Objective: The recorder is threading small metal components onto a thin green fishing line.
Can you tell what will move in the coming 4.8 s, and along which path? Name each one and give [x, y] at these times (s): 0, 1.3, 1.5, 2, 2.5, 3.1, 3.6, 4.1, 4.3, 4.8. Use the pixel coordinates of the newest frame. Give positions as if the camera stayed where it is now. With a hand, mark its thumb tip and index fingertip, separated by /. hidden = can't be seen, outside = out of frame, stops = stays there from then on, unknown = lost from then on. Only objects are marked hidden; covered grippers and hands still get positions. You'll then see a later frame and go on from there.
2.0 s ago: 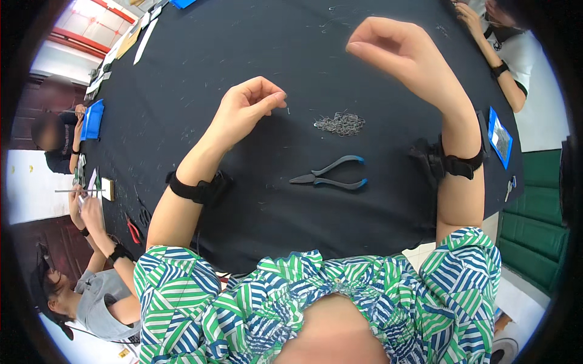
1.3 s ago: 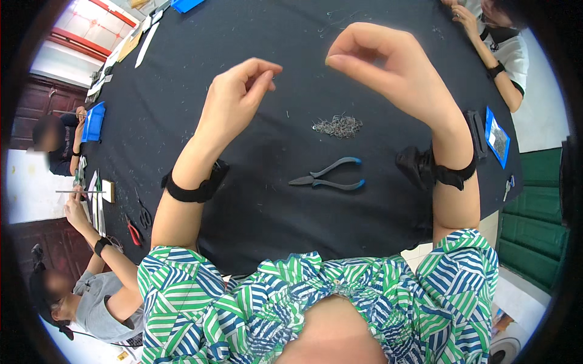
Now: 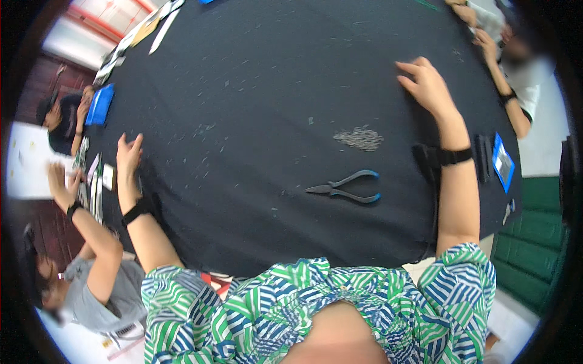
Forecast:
thin green fishing line: hidden [382, 155] [376, 145] [352, 126] [350, 126] [370, 124] [356, 126] [359, 157] [361, 158] [365, 158]
left hand: [140, 134]/[126, 134] [307, 139]/[306, 127] [329, 135]/[330, 127] [346, 129]/[347, 122] [345, 129]/[340, 127] [362, 125]/[365, 123] [346, 105]/[348, 102] [353, 127]/[350, 126] [359, 135]/[352, 134] [362, 137]/[354, 136]
right hand: [403, 79]/[401, 65] [390, 151]/[391, 145] [386, 144]/[387, 138] [360, 127]/[361, 121] [362, 130]/[365, 124] [380, 130]/[388, 129] [368, 142]/[376, 141] [378, 133]/[380, 127] [374, 139]/[376, 134] [377, 142]/[380, 135]

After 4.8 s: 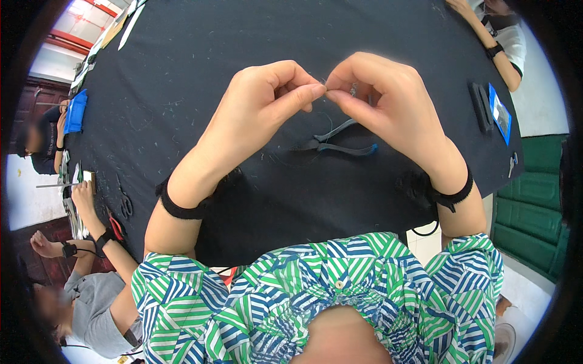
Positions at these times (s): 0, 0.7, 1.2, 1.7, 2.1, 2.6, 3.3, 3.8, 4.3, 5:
thin green fishing line: [328, 118] [281, 77] [314, 64] [299, 92] [306, 86] [197, 120] stops
small metal fishing hook: hidden hidden hidden hidden [347, 78] [329, 76] [317, 77] [318, 91] stops
left hand: [320, 92]/[313, 93] [198, 75]/[192, 66] [305, 60]/[312, 67] [293, 91]/[294, 99] [297, 89]/[299, 94] [303, 72]/[309, 79] [308, 74]/[310, 80] [316, 87]/[315, 92] [309, 81]/[314, 93] [312, 84]/[317, 95]
right hand: [340, 96]/[342, 87] [334, 75]/[332, 70] [325, 70]/[323, 67] [375, 64]/[375, 58] [354, 74]/[356, 69] [341, 75]/[344, 67] [329, 82]/[335, 72] [329, 89]/[335, 84] [332, 92]/[337, 86] [333, 97]/[339, 91]

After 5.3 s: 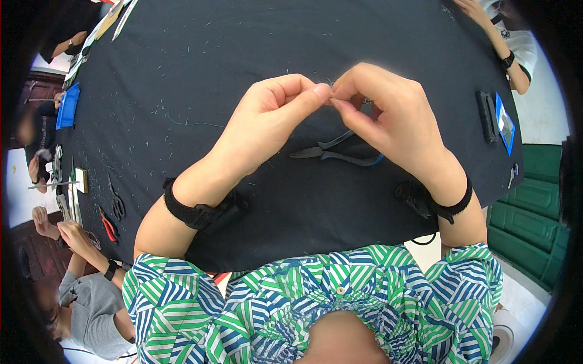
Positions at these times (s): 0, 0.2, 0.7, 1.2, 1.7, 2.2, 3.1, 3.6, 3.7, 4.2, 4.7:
thin green fishing line: [204, 124] [204, 124] [204, 124] [204, 124] [203, 124] [234, 114] [303, 99] [363, 63] [364, 65] [308, 124] [313, 123]
small metal fishing hook: [332, 94] [329, 95] [329, 91] [334, 94] [332, 92] [331, 68] [303, 43] [305, 69] [306, 72] [326, 92] [335, 100]
left hand: [327, 93]/[327, 103] [328, 95]/[329, 103] [325, 89]/[326, 99] [328, 94]/[330, 97] [326, 92]/[326, 96] [316, 73]/[326, 76] [286, 48]/[301, 51] [294, 67]/[300, 71] [295, 69]/[301, 73] [316, 96]/[315, 95] [327, 106]/[326, 104]
right hand: [343, 105]/[351, 96] [341, 106]/[347, 95] [341, 101]/[346, 91] [346, 100]/[351, 92] [347, 100]/[352, 93] [331, 108]/[313, 70] [304, 138]/[295, 144] [452, 36]/[445, 40] [456, 37]/[444, 34] [360, 83]/[351, 68] [351, 99]/[343, 76]

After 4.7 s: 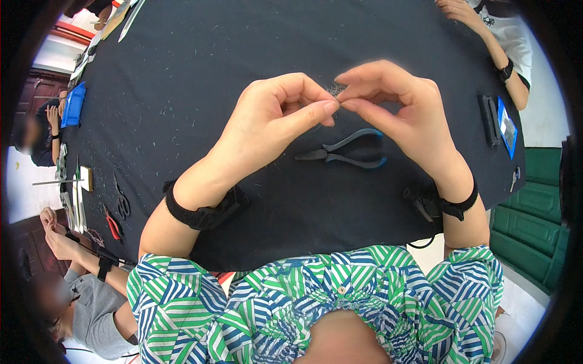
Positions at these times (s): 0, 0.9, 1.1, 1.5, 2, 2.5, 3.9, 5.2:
thin green fishing line: [317, 126] [340, 101] [344, 97] [319, 122] [319, 123] [334, 108] [336, 103] [323, 89]
small metal fishing hook: [339, 104] [334, 105] [338, 99] [340, 100] [342, 102] [341, 101] [336, 102] [315, 78]
right hand: [354, 103]/[346, 81] [359, 106]/[362, 94] [362, 100]/[365, 94] [361, 101]/[363, 95] [361, 106]/[364, 100] [339, 123]/[340, 94] [351, 109]/[350, 100] [335, 107]/[333, 101]

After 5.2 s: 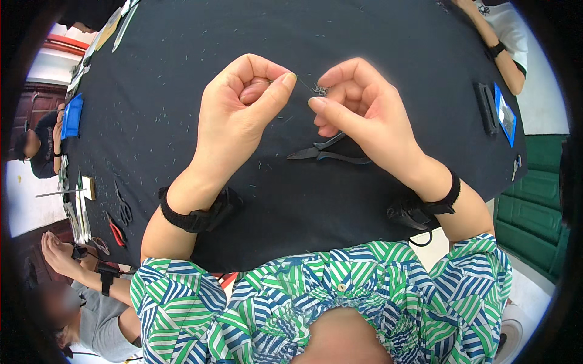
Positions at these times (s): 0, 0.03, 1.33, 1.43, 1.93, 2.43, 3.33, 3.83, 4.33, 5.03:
thin green fishing line: [305, 86] [305, 86] [302, 89] [302, 89] [302, 89] [300, 82] [318, 93] [307, 94] [301, 94] [303, 112]
small metal fishing hook: [296, 76] [296, 76] [299, 78] [300, 77] [301, 77] [293, 70] [322, 95] [304, 76] stops
left hand: [292, 78]/[288, 79] [293, 78]/[287, 79] [292, 80]/[292, 79] [292, 80]/[293, 79] [293, 81]/[296, 80] [287, 74]/[285, 72] [311, 98]/[304, 96] [296, 82]/[292, 81] [294, 80]/[297, 78] [300, 80]/[297, 78]
right hand: [318, 104]/[318, 98] [318, 104]/[318, 97] [312, 101]/[315, 106] [314, 99]/[315, 104] [314, 94]/[306, 94] [313, 105]/[316, 99] [319, 94]/[318, 95] [316, 110]/[322, 112] [312, 103]/[309, 106] [321, 102]/[324, 93]

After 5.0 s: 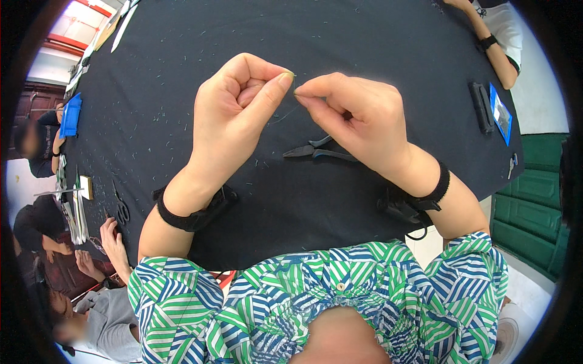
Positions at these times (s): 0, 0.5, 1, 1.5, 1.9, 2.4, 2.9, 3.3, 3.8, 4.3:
thin green fishing line: [289, 111] [297, 110] [292, 103] [299, 105] [287, 114] [312, 90] [285, 116] [310, 93] [292, 118] [293, 101]
small metal fishing hook: [293, 75] [307, 88] [293, 75] [308, 93] [292, 75] [318, 102] [294, 74] [313, 102] [304, 86] [301, 80]
left hand: [286, 80]/[284, 78] [296, 96]/[291, 92] [281, 79]/[280, 77] [299, 100]/[293, 95] [281, 82]/[280, 80] [300, 107]/[301, 101] [281, 82]/[281, 77] [298, 103]/[296, 100] [290, 95]/[291, 89] [288, 88]/[287, 83]
right hand: [307, 102]/[310, 92] [311, 90]/[309, 92] [303, 117]/[310, 111] [310, 88]/[305, 89] [303, 122]/[308, 119] [316, 78]/[314, 76] [304, 119]/[308, 118] [318, 86]/[319, 80] [301, 105]/[303, 110] [304, 122]/[307, 117]

